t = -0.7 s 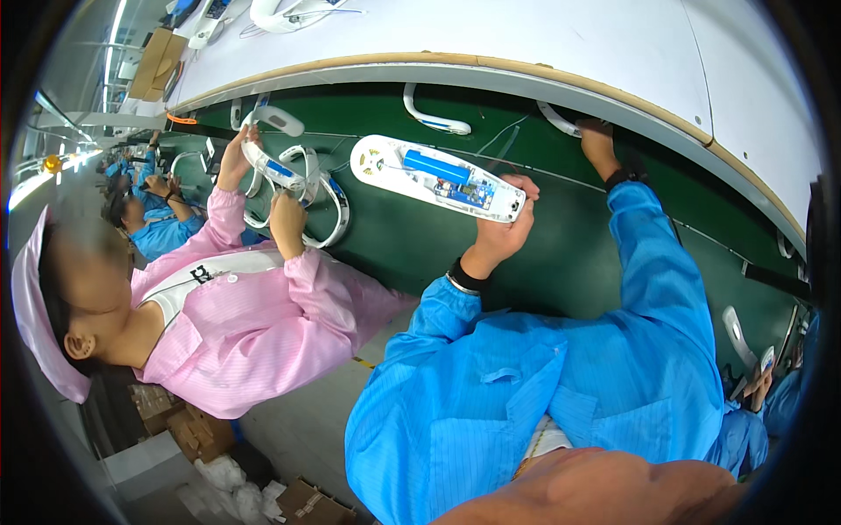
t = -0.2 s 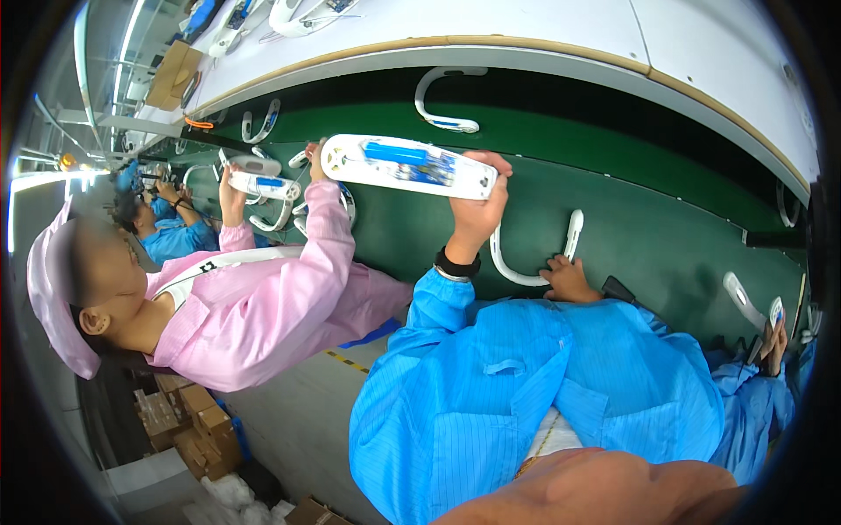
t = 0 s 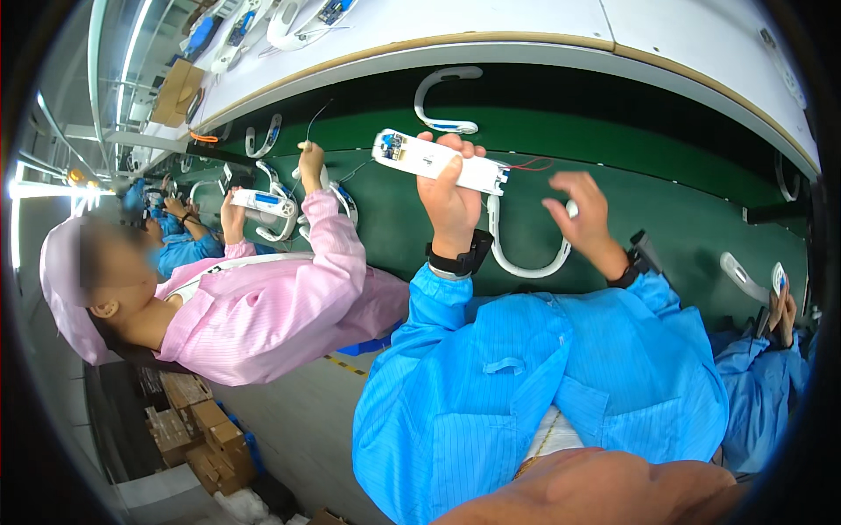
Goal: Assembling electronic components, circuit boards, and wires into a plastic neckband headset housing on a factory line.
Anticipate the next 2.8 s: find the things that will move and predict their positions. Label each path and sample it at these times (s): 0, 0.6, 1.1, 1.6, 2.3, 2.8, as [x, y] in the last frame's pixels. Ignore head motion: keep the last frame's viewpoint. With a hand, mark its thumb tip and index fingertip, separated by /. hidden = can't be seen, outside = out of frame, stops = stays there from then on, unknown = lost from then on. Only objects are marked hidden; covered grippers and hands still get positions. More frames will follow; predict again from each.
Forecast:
white neckband housing with blue battery, circuit board and wires: [440, 161] [467, 166] [464, 171] [459, 178] [460, 168] [471, 189]
left hand: [463, 164]/[436, 137] [518, 179]/[483, 143] [494, 173]/[463, 148] [481, 176]/[454, 156] [536, 190]/[508, 155] [568, 226]/[563, 200]
right hand: [545, 213]/[553, 190] [548, 189]/[551, 188] [541, 187]/[539, 183] [530, 191]/[534, 187] [556, 197]/[553, 195] [557, 210]/[551, 200]

